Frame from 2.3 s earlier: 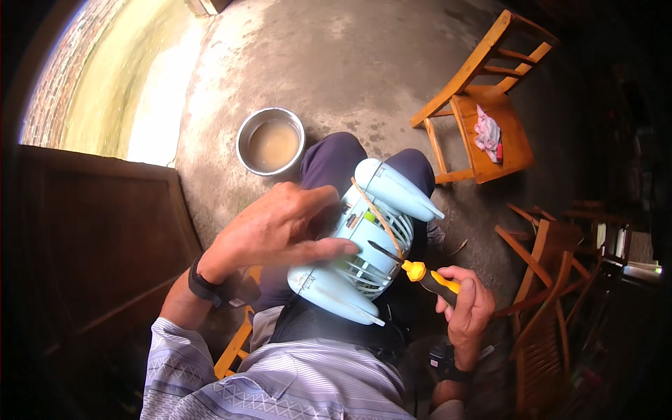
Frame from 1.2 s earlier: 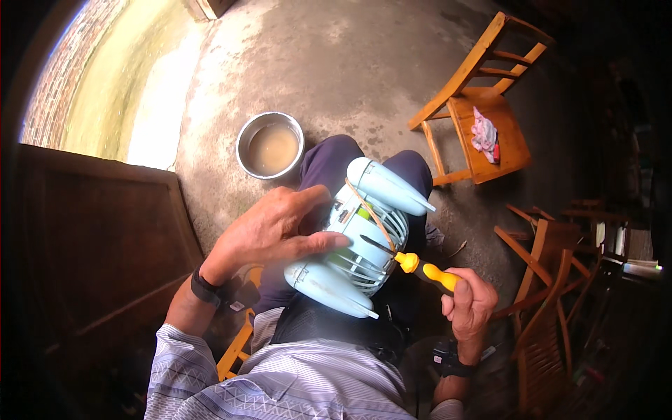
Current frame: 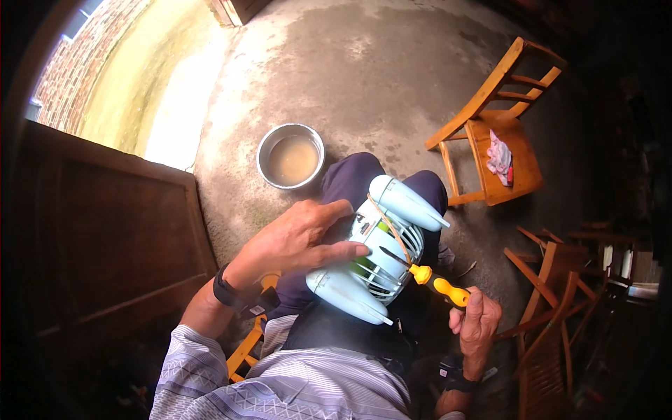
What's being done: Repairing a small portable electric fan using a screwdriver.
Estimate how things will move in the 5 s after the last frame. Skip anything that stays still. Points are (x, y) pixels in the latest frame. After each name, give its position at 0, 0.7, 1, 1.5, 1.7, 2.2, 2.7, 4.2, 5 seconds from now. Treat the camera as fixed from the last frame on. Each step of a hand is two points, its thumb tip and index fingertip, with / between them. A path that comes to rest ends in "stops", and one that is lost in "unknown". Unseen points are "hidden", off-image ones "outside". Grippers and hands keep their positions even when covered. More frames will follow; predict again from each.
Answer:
yellow and black screwdriver: (428, 279) (428, 278) (426, 277) (422, 277) stops
left hand: (366, 251)/(340, 232) (365, 254)/(341, 230) (362, 255)/(339, 232) (364, 251)/(339, 231) (356, 248)/(337, 229) (346, 249)/(340, 220) (346, 245)/(335, 222) (359, 249)/(336, 226) (358, 249)/(333, 229)
right hand: (456, 301)/(455, 296) (465, 294)/(466, 273) (466, 291)/(453, 281) (463, 287)/(454, 277) (444, 299)/(458, 270) (436, 295)/(450, 273) (434, 298)/(453, 273) (444, 299)/(453, 282) (438, 303)/(454, 278)

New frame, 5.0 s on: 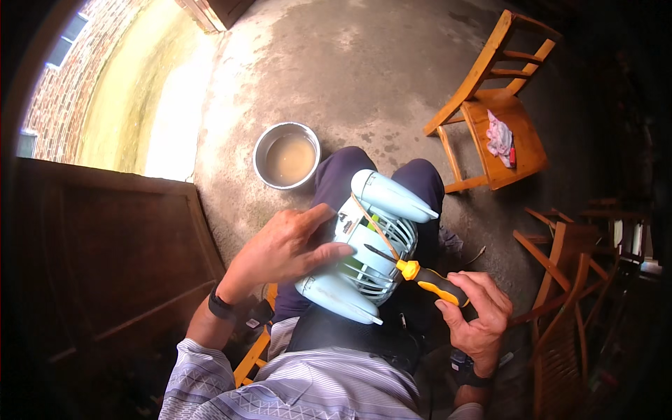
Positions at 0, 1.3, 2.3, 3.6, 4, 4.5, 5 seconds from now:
light blue portable fan: (369, 247) (360, 245) (337, 222) (350, 210) (345, 210) stops
yellow and black screwdriver: (416, 273) (407, 270) (429, 197) (422, 182) (441, 174) (470, 202) (429, 308)
left hand: (351, 251)/(326, 231) (339, 248)/(325, 222) (314, 182)/(306, 188) (335, 170)/(331, 172) (328, 171)/(326, 174) (278, 153)/(297, 153) (376, 340)/(383, 322)
right hand: (439, 301)/(455, 275) (425, 293)/(435, 266) (419, 195)/(422, 200) (416, 184)/(422, 185) (432, 177)/(431, 177) (450, 204)/(449, 202) (387, 320)/(400, 310)

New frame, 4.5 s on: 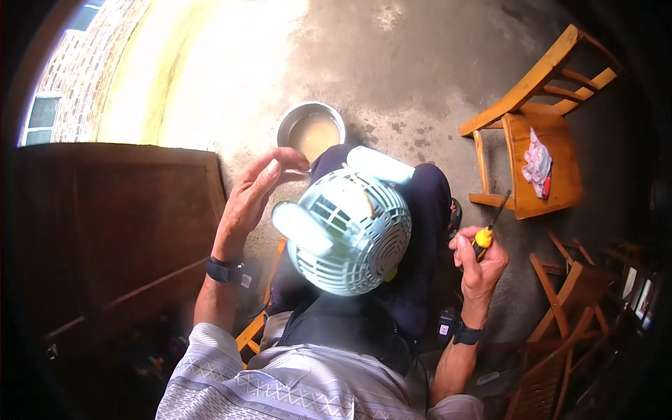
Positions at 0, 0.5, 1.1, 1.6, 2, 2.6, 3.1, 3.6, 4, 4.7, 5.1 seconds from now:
yellow and black screwdriver: (483, 239) (399, 352) (391, 350) (383, 342) (383, 325) (354, 301) (351, 292) (352, 291) (357, 288) (351, 288) (375, 301)
small metal screw: hidden (362, 349) (358, 350) (340, 366) hidden hidden hidden hidden hidden hidden hidden
left hand: (275, 163)/(300, 159) (342, 366)/(352, 352) (349, 356)/(353, 349) (326, 351)/(325, 349) (262, 286)/(263, 281) (292, 256)/(295, 255) (295, 259)/(297, 257) (296, 259)/(298, 258) (299, 262)/(299, 259) (301, 264)/(299, 261) (291, 260)/(291, 258)
right hand: (461, 236)/(462, 233) (359, 349)/(372, 345) (354, 353)/(367, 344) (356, 353)/(372, 330) (381, 333)/(382, 306) (363, 315)/(354, 298) (367, 305)/(351, 287) (365, 307)/(363, 280) (376, 290)/(375, 277) (369, 311)/(371, 287) (389, 322)/(397, 302)

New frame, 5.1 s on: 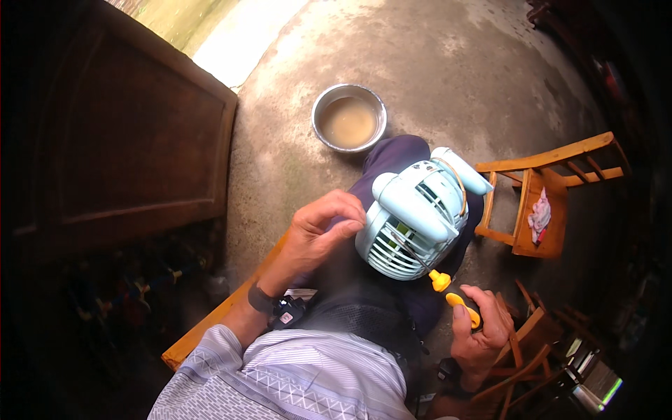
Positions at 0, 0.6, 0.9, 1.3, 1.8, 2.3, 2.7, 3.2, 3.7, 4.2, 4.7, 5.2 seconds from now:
yellow and black screwdriver: (444, 286) (418, 283) (416, 281) (417, 282) (415, 285) (414, 295) (408, 297) (430, 296) (449, 291) (450, 291) (449, 288) (441, 279)
small metal screw: hidden (364, 234) (363, 235) (365, 237) (365, 239) (373, 252) (373, 257) hidden hidden hidden hidden hidden
left hand: (361, 228)/(361, 226) (346, 216)/(351, 218) (347, 219)/(352, 222) (351, 223)/(352, 227) (354, 226)/(354, 232) (364, 239)/(366, 243) (363, 248)/(367, 248) (368, 251)/(373, 238) (370, 234)/(361, 199) (379, 242)/(372, 203) (381, 244)/(374, 205) (381, 246)/(375, 208)
right hand: (455, 306)/(467, 288) (433, 305)/(439, 285) (432, 302)/(438, 284) (431, 303)/(436, 286) (423, 304)/(436, 286) (416, 309)/(429, 292) (411, 309)/(413, 297) (431, 309)/(436, 297) (452, 307)/(463, 293) (452, 308)/(466, 294) (450, 307)/(468, 290) (442, 294)/(457, 279)

